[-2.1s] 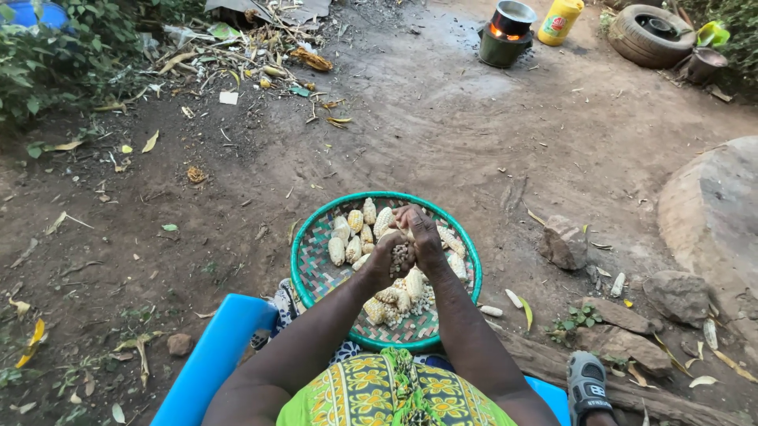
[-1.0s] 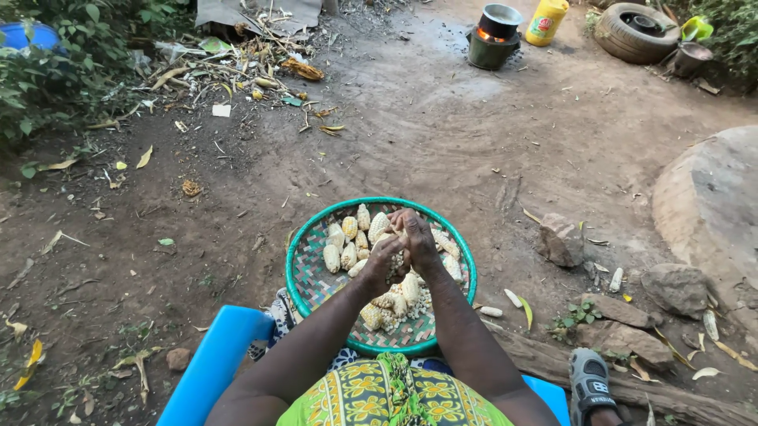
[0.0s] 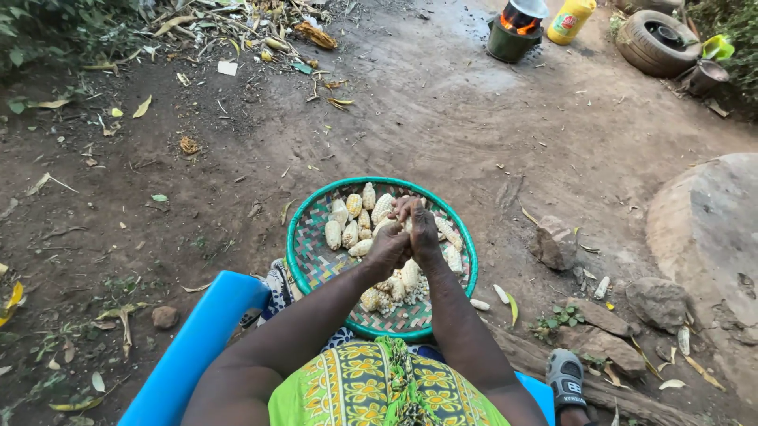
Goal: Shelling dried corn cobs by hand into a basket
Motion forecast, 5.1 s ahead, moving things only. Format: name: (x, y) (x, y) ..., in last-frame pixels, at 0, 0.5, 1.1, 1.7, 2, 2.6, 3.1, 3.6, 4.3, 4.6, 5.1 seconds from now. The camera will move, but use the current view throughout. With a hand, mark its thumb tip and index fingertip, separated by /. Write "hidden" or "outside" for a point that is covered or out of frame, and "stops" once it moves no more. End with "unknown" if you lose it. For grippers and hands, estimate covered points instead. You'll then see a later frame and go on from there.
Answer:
right hand: (419, 197)/(401, 220) (432, 195)/(411, 214) (435, 195)/(412, 214) (428, 195)/(405, 217) (427, 197)/(403, 219) (424, 198)/(405, 223) (421, 198)/(403, 223) (432, 195)/(410, 219) (431, 198)/(403, 229) (429, 197)/(406, 227) (442, 195)/(411, 222)

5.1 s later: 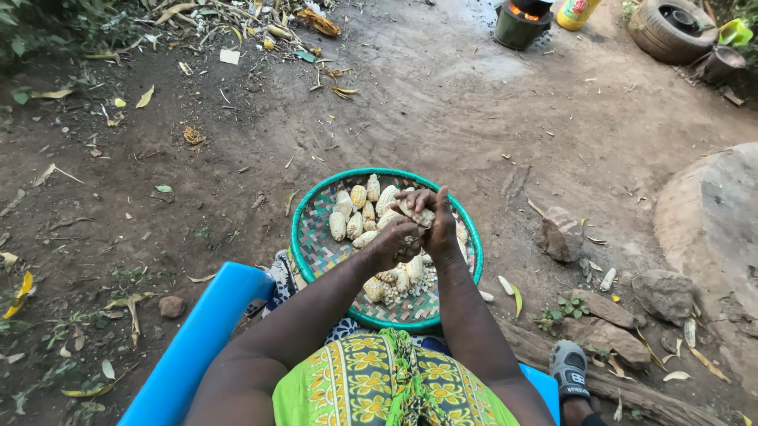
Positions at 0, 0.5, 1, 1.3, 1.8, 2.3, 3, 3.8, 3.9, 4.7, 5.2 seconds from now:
partly shelled white corn cob: (417, 214) (397, 205) (398, 206) (397, 208) (407, 208) (413, 211) (417, 211) (422, 210) (422, 210) (416, 209) (414, 211)
left hand: (422, 228)/(416, 233) (405, 195)/(414, 219) (411, 199)/(412, 219) (417, 208)/(409, 221) (417, 200)/(417, 216) (425, 225)/(421, 230) (420, 225)/(419, 235) (411, 209)/(420, 223) (411, 209)/(420, 223) (409, 219)/(417, 224) (404, 215)/(411, 222)
right hand: (449, 186)/(418, 214) (418, 187)/(397, 190) (420, 189)/(403, 193) (417, 193)/(400, 199) (427, 190)/(415, 197) (430, 188)/(423, 198) (431, 189)/(422, 194) (438, 188)/(434, 188) (437, 188)/(434, 188) (431, 190)/(430, 189) (429, 191)/(427, 189)

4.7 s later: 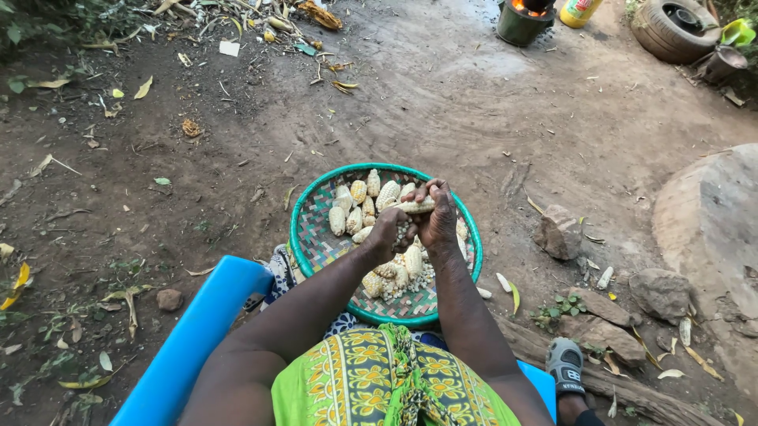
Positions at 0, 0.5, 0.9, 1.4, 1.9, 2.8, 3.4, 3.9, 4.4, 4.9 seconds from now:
left hand: (408, 216)/(416, 221) (403, 212)/(410, 219) (408, 199)/(413, 219) (417, 216)/(410, 222) (420, 208)/(414, 222) (408, 205)/(415, 215) (401, 207)/(410, 216) (406, 211)/(407, 224) stops
right hand: (431, 187)/(429, 185) (429, 188)/(427, 186) (426, 186)/(424, 185) (426, 187)/(424, 186) (425, 189)/(420, 187) stops

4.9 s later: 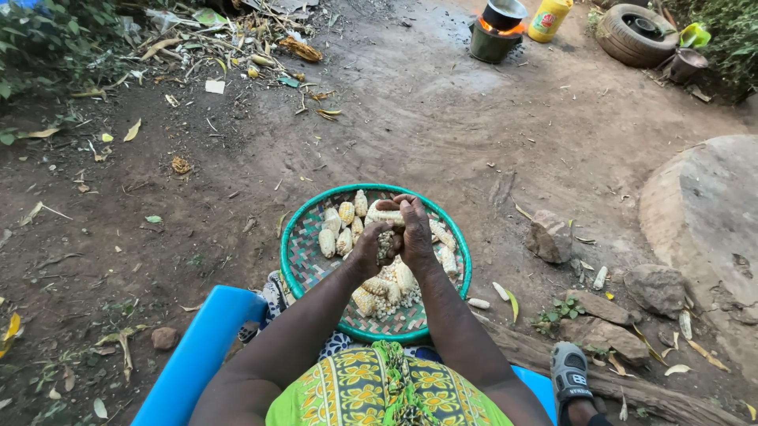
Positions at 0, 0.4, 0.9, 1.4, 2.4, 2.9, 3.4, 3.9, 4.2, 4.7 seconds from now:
left hand: (392, 223)/(401, 230) (389, 226)/(390, 233) (392, 221)/(398, 228) (393, 223)/(400, 229) (396, 224)/(397, 228) (396, 226)/(394, 228) (397, 226)/(396, 230) (398, 228)/(393, 234) (401, 241)/(398, 243) (400, 224)/(393, 234)

